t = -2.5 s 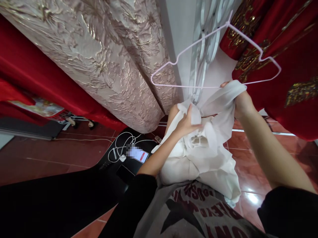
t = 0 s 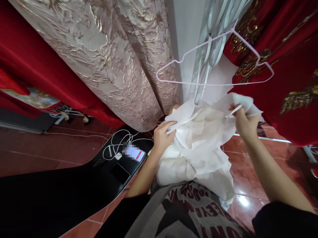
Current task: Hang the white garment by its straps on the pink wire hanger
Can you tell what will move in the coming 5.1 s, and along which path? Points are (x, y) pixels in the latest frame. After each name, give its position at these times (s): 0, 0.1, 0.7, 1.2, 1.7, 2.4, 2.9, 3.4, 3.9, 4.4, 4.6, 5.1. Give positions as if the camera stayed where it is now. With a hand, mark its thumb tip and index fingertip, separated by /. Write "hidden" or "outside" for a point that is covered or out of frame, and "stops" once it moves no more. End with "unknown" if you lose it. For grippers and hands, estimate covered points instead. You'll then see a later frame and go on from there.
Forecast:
pink wire hanger: (221, 61) (221, 61) (221, 61) (227, 63) (224, 63) (230, 64) (228, 64) (224, 66) (224, 67) (222, 65) stops
left hand: (173, 129)/(177, 124) (171, 127)/(174, 123) (164, 118)/(161, 121) (170, 115)/(167, 109) (187, 127)/(181, 129) (172, 110)/(167, 121) (164, 116)/(163, 122) (147, 78)/(149, 81) (177, 69)/(180, 65) (182, 63)/(180, 69) (180, 60)/(178, 69) (180, 61)/(178, 69)
right hand: (236, 106)/(232, 107) (249, 99)/(246, 102) (263, 70)/(242, 61) (216, 84)/(225, 69) (212, 87)/(219, 74) (216, 88)/(224, 75) (214, 90)/(223, 76) (211, 90)/(218, 78) (208, 91)/(213, 81) (233, 95)/(232, 96) (264, 101)/(268, 101) unknown

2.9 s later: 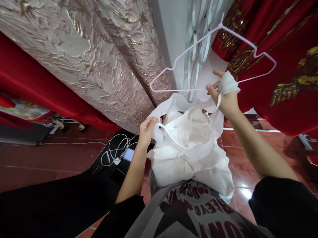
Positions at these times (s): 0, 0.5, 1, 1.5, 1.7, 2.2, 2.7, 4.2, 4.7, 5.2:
white garment with straps: (191, 145) (187, 143) (189, 144) (187, 143) (190, 143) (195, 139) (192, 136) (191, 142) stops
pink wire hanger: (216, 61) (212, 62) (212, 63) (209, 62) (207, 62) (209, 63) (206, 64) (210, 64) (207, 63) (205, 63)
left hand: (158, 117)/(157, 124) (136, 81)/(138, 84) (164, 69)/(166, 65) (169, 63)/(168, 69) (167, 60)/(165, 69) (166, 61)/(165, 69) (162, 58)/(161, 67) (161, 69)/(158, 61) (160, 77)/(170, 66) (137, 61)/(140, 51)
right hand: (205, 87)/(212, 73) (201, 88)/(207, 75) (199, 89)/(203, 79) (222, 91)/(222, 92) (254, 95)/(257, 94) unknown

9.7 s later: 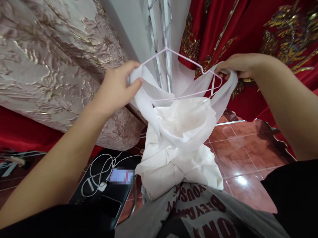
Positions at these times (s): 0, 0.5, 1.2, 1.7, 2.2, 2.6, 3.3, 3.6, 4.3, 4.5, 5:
white garment with straps: (179, 144) (176, 145) (176, 144) (168, 142) (172, 141) (175, 142) (175, 143) (175, 142) (175, 143) (175, 143) (173, 147)
left hand: (141, 82)/(140, 72) (140, 89)/(129, 72) (159, 108)/(139, 94) (139, 97)/(139, 98) (130, 88)/(135, 92) (138, 98)/(134, 93) (133, 97)/(134, 99) (119, 83)/(125, 75) (113, 98)/(120, 110) (114, 95)/(119, 108) (110, 92)/(110, 104)
right hand: (215, 69)/(218, 80) (202, 85)/(202, 71) (175, 103)/(168, 105) (171, 106)/(165, 107) (172, 104)/(166, 105) (173, 104)/(167, 105) (177, 103)/(170, 104) (178, 104)/(170, 105) (194, 87)/(210, 69) (205, 82)/(215, 72) unknown

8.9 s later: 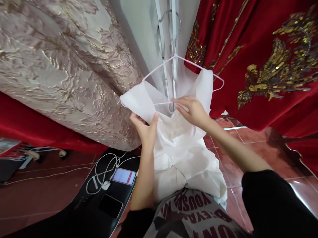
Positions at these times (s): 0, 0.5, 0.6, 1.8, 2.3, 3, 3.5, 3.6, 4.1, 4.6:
white garment with straps: (181, 144) (177, 148) (178, 148) (180, 150) (181, 150) (180, 150) (181, 148) (182, 148) (182, 152) (179, 155)
left hand: (156, 115)/(140, 111) (144, 107)/(144, 116) (147, 106)/(144, 112) (130, 105)/(136, 105) (133, 101)/(138, 106) (134, 99)/(137, 104) (130, 102)/(135, 104) (129, 101)/(135, 103) (132, 100)/(135, 104) (129, 120)/(132, 122)
right hand: (177, 106)/(173, 106) (171, 108)/(169, 109) (174, 107)/(172, 109) (174, 106)/(173, 109) (202, 91)/(204, 88) (213, 74)/(221, 78) (225, 85)/(227, 87) (225, 89)/(227, 93) (221, 95)/(227, 96) (190, 111)/(188, 100)

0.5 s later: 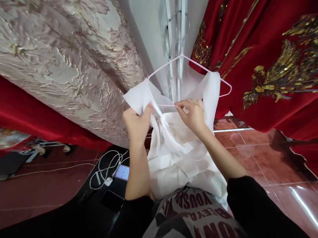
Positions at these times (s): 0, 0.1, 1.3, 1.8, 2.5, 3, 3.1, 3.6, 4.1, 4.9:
white garment with straps: (181, 145) (182, 145) (184, 147) (185, 148) (184, 148) (185, 146) (185, 146) (186, 150) (182, 152) (181, 151)
left hand: (150, 105)/(150, 113) (152, 103)/(149, 109) (137, 101)/(142, 102) (139, 98)/(144, 103) (140, 96)/(143, 101) (135, 99)/(141, 101) (135, 98)/(141, 100) (138, 97)/(141, 101) (134, 117)/(136, 119) (157, 85)/(157, 89)
right hand: (176, 106)/(174, 107) (179, 105)/(177, 107) (179, 105)/(178, 107) (207, 90)/(209, 87) (220, 73)/(227, 77) (231, 85)/(232, 87) (230, 89)/(232, 92) (227, 94)/(233, 95) (195, 109)/(193, 98) (181, 100)/(183, 104)

